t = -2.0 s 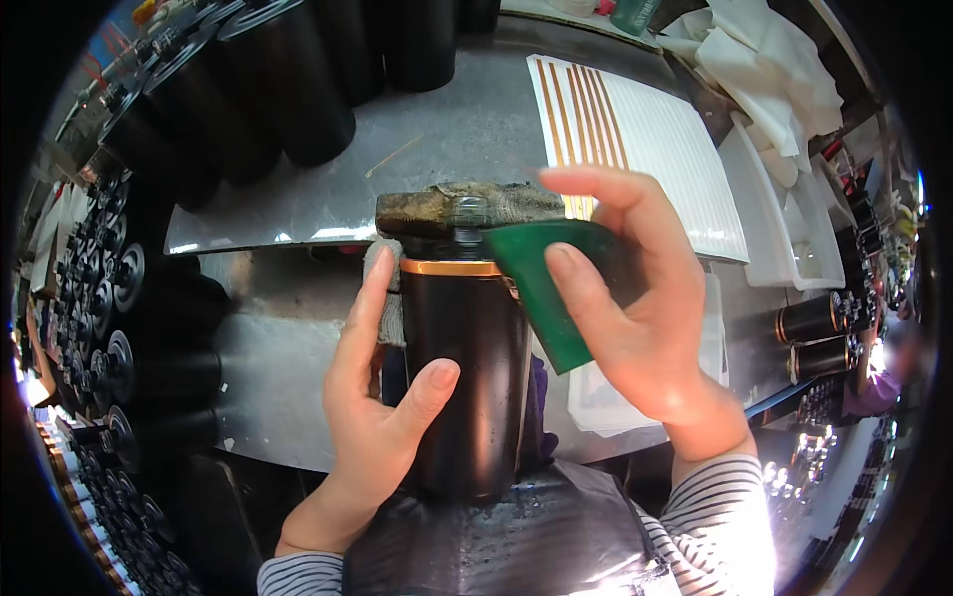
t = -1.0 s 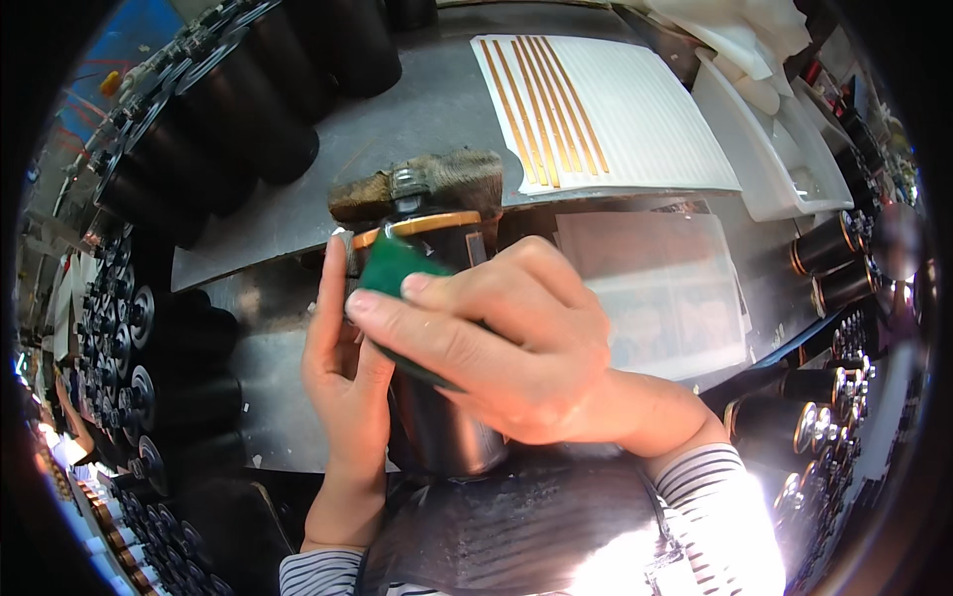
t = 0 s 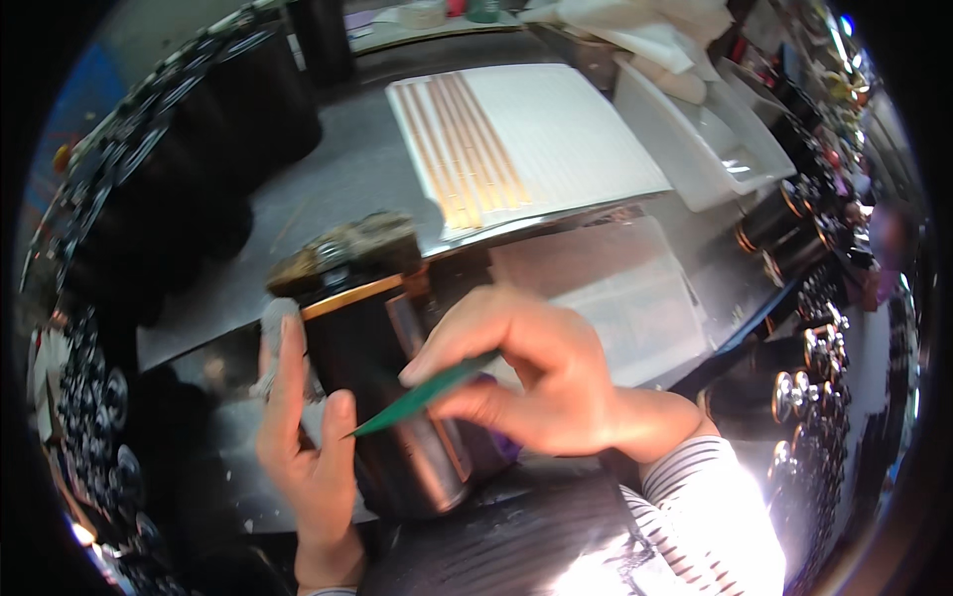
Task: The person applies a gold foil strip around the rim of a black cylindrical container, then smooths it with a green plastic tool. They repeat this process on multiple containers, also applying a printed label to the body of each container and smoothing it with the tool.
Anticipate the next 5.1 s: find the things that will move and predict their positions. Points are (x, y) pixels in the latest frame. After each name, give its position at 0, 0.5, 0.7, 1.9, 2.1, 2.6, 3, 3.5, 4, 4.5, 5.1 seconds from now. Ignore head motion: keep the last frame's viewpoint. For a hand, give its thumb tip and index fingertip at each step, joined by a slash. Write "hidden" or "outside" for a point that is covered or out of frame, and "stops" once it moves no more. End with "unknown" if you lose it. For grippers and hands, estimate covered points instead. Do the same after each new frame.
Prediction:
black bottle with gold trim: (380, 387) (430, 384) (430, 384) (430, 384) (430, 384) (390, 426) (384, 417) (383, 411) (390, 405) (395, 425) (390, 418)
green plastic scraper: (424, 393) (596, 256) (600, 363) (538, 517) (536, 518) (536, 514) (538, 514) (540, 511) (543, 505) (545, 498) (555, 500)
gold foil strip: (494, 137) (516, 140) (557, 232) (432, 515) (429, 517) (423, 519) (419, 517) (422, 513) (429, 504) (453, 498) (443, 504)
left hand: (338, 390)/(295, 320) (388, 403)/(382, 343) (489, 431)/(501, 387) (408, 502)/(398, 515) (408, 503)/(398, 517) (395, 503)/(351, 435) (385, 497)/(348, 446) (396, 515)/(380, 485) (397, 519)/(377, 486) (413, 523)/(422, 499) (452, 480)/(392, 445)
right hand: (427, 400)/(427, 364) (557, 230)/(558, 214) (577, 328)/(587, 312) (477, 485)/(488, 476) (474, 487)/(488, 478) (472, 484)/(497, 470) (474, 484)/(498, 470) (471, 480)/(498, 464) (470, 475)/(498, 459) (475, 443)/(486, 457) (478, 468)/(489, 460)

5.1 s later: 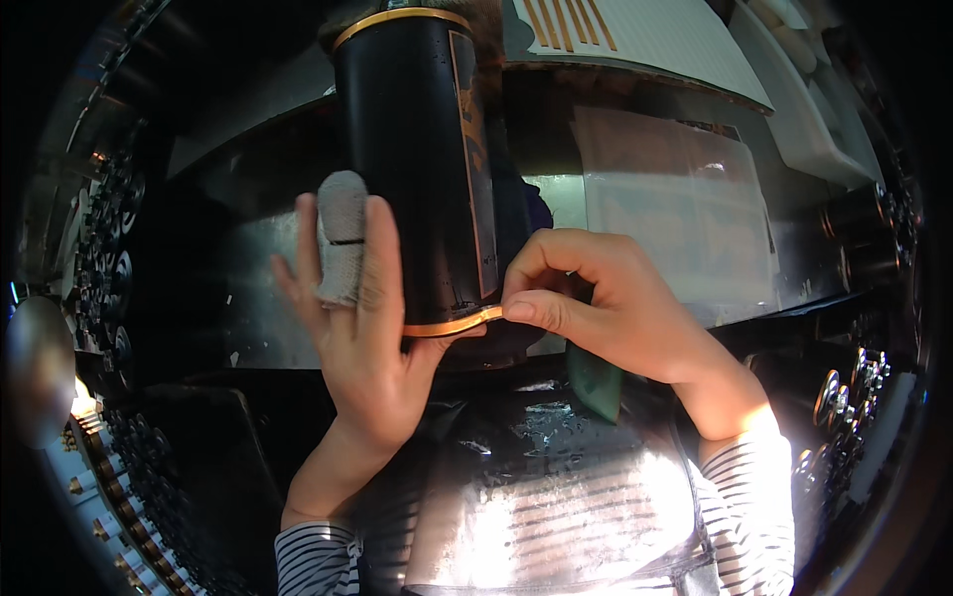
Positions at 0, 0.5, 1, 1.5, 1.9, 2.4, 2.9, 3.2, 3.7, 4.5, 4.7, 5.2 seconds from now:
green plastic scraper: (594, 380) (592, 379) (583, 381) (578, 381) (586, 375) (572, 386) (566, 388) (587, 383) (576, 388) (599, 385) (571, 401) (604, 379)
gold foil strip: (451, 325) (433, 334) (445, 333) (437, 330) (453, 329) (467, 327) (436, 330) (451, 328) (478, 327) (444, 331) (434, 333) (488, 312)
left hand: (472, 320)/(410, 227) (481, 363)/(506, 336) (416, 368)/(400, 328) (425, 318)/(373, 249) (481, 368)/(510, 330) (457, 379)/(471, 350) (431, 354)/(371, 291) (487, 362)/(495, 318) (457, 383)/(475, 351) (473, 355)/(498, 320) (434, 334)/(365, 258) (481, 366)/(472, 298)
right hand: (511, 301)/(526, 301) (509, 300)/(518, 299) (497, 317)/(517, 309) (499, 318)/(518, 310) (514, 291)/(529, 296) (493, 317)/(517, 310) (487, 325)/(512, 315) (511, 297)/(526, 301) (494, 313)/(513, 312) (523, 296)/(526, 301) (494, 334)/(508, 322) (548, 303)/(545, 293)

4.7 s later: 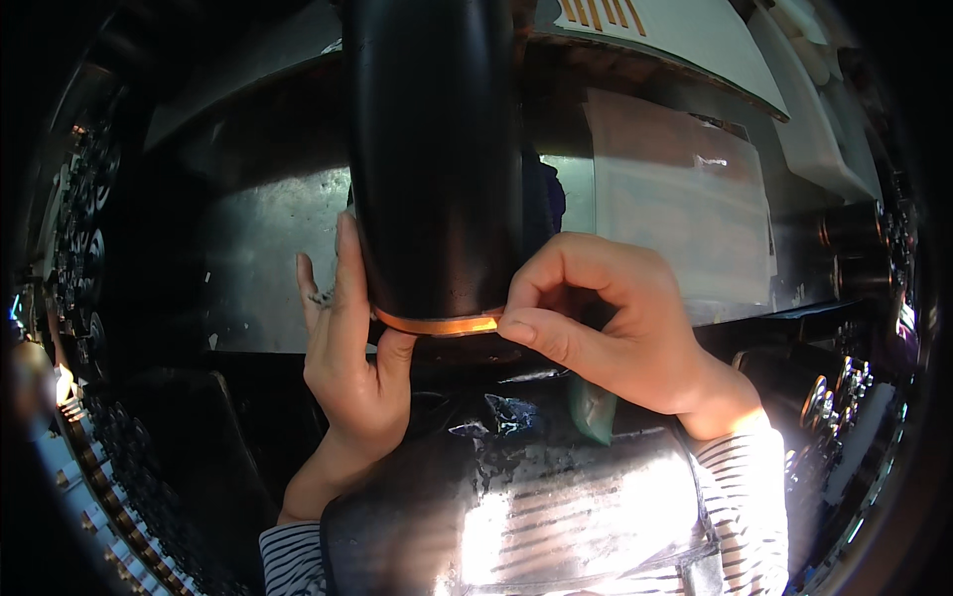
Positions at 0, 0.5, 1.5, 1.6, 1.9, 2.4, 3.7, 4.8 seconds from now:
black bottle with gold trim: (435, 153) (425, 142) (419, 151) (422, 148) (430, 137) (419, 140) (413, 140) (439, 147)
green plastic scraper: (591, 405) (621, 381) (663, 247) (665, 240) (671, 207) (567, 306) (554, 324) (494, 408)
gold foil strip: (441, 325) (504, 305) (456, 328) (473, 320) (467, 317) (444, 311) (441, 318) (453, 316)
left hand: (437, 324)/(364, 238) (491, 362)/(491, 290) (501, 307)/(362, 145) (499, 314)/(360, 146) (509, 345)/(354, 145) (440, 297)/(352, 167) (465, 297)/(340, 162) (437, 360)/(356, 267)
right hand: (511, 330)/(525, 316) (566, 297)/(564, 285) (567, 322)/(556, 285) (567, 321)/(560, 281) (646, 158)/(624, 159) (572, 286)/(585, 269) (557, 307)/(570, 285) (517, 428)/(496, 431)

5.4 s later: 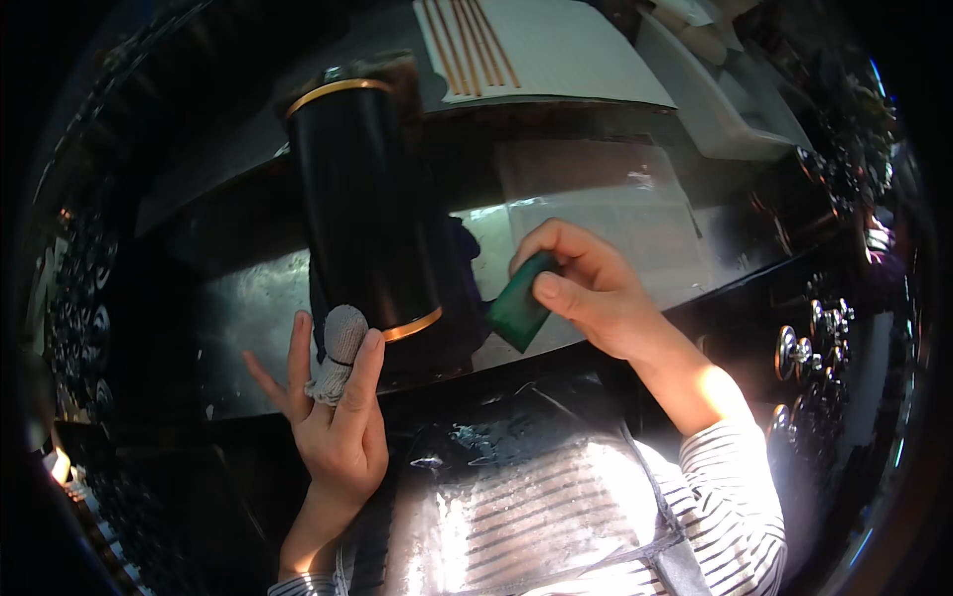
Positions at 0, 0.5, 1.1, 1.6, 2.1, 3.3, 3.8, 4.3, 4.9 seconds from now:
black bottle with gold trim: (365, 209) (347, 216) (329, 267) (815, 199) (799, 180) (783, 175) (783, 175) hidden hidden
green plastic scraper: (521, 302) (571, 303) (400, 112) (862, 229) (835, 201) (640, 297) (627, 321) (623, 322) (591, 340)
gold foil strip: (412, 326) (407, 323) (422, 362) (762, 223) hidden hidden hidden hidden hidden
plain black bottle: hidden hidden hidden hidden hidden hidden (330, 260) (346, 231) (347, 225)
left hand: (362, 376)/(367, 327) (370, 382)/(372, 333) (261, 206)/(290, 177) (303, 241)/(323, 186) (333, 182)/(348, 165) unknown
right hand: (539, 284)/(518, 265) (522, 204)/(503, 253) (315, 96)/(328, 86) (838, 149)/(842, 157) (829, 154)/(837, 157) (598, 243)/(602, 235) (557, 311)/(557, 310) (553, 314)/(555, 314) (556, 309)/(555, 298)

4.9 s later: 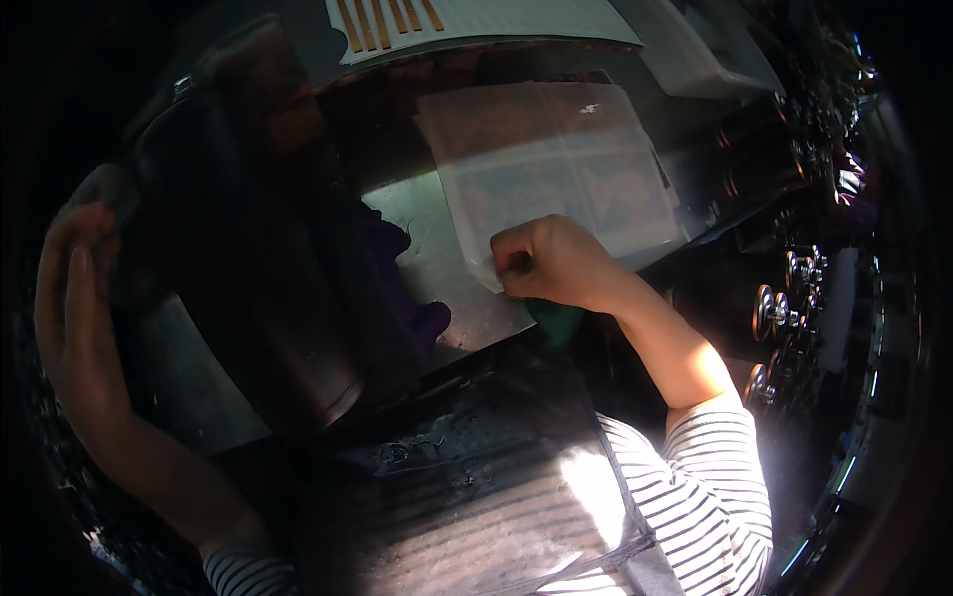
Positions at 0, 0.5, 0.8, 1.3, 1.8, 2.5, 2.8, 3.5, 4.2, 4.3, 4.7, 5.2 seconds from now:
green plastic scraper: (554, 317) (542, 325) (681, 219) (717, 167) outside (635, 170) (655, 158) (755, 215) (438, 264) (409, 241) (373, 220) (404, 262)
plain black bottle: (246, 268) (246, 268) (246, 268) (246, 268) (246, 268) (254, 273) (252, 269) (261, 251) (246, 151) stops
translucent cover sheet: (543, 176) (551, 177) (602, 137) (671, 88) outside hidden hidden hidden hidden hidden hidden hidden
ornate printed label: hidden hidden hidden (596, 111) (596, 111) (581, 114) (621, 116) (636, 133) (324, 350) (306, 302) (289, 277) (286, 252)
right hand: (512, 286)/(510, 273) (494, 278)/(505, 266) (668, 162)/(681, 161) (729, 108)/(726, 88) outside (623, 134)/(641, 139) (669, 113)/(674, 108) (708, 71)/(724, 69) (235, 142)/(278, 160) (254, 141)/(286, 155) (271, 116)/(298, 129) (297, 145)/(323, 179)

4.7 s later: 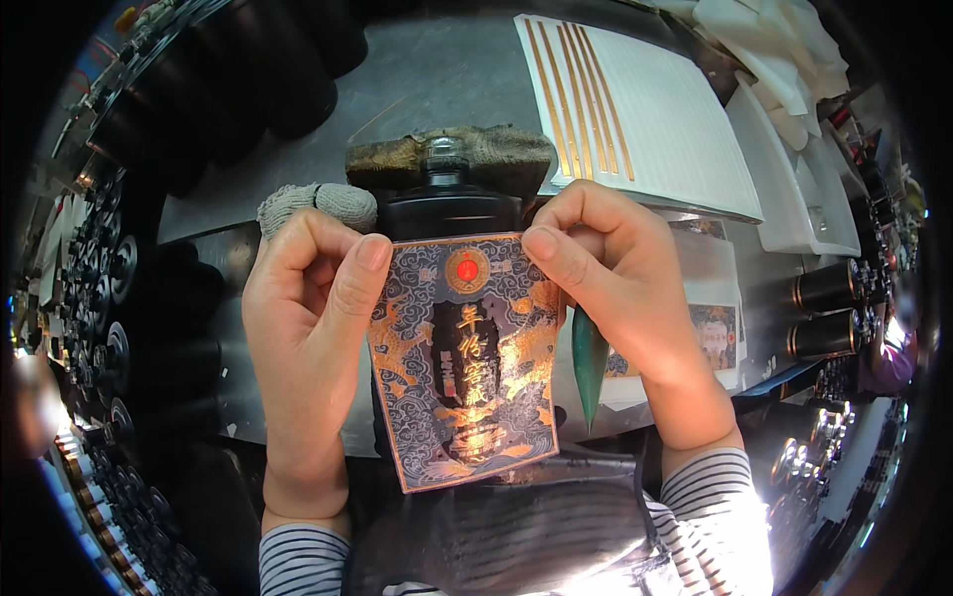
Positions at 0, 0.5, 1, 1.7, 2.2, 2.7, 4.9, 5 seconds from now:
green plastic scraper: (588, 362) (597, 397) (569, 482) (551, 430) (552, 419) (557, 409) (450, 191) (455, 137)
plain black bottle: (454, 223) (454, 223) (454, 223) (447, 326) (446, 322) (445, 324) hidden hidden
ornate printed label: (468, 358) (461, 329) (457, 313) (449, 337) (447, 341) (444, 342) (506, 323) (500, 319)
left hand: (381, 237)/(367, 270) (388, 352)/(362, 364) (414, 441)/(387, 440) (434, 353)/(376, 206) (354, 218)/(395, 184) (340, 210)/(384, 188) (431, 437)/(387, 331) (419, 438)/(384, 334)
right hand: (528, 237)/(536, 251) (558, 287)/(543, 302) (515, 420)/(525, 418) (486, 376)/(539, 215) (479, 389)/(528, 212) (494, 393)/(533, 203) (486, 201)/(476, 172) (482, 120)/(473, 89)

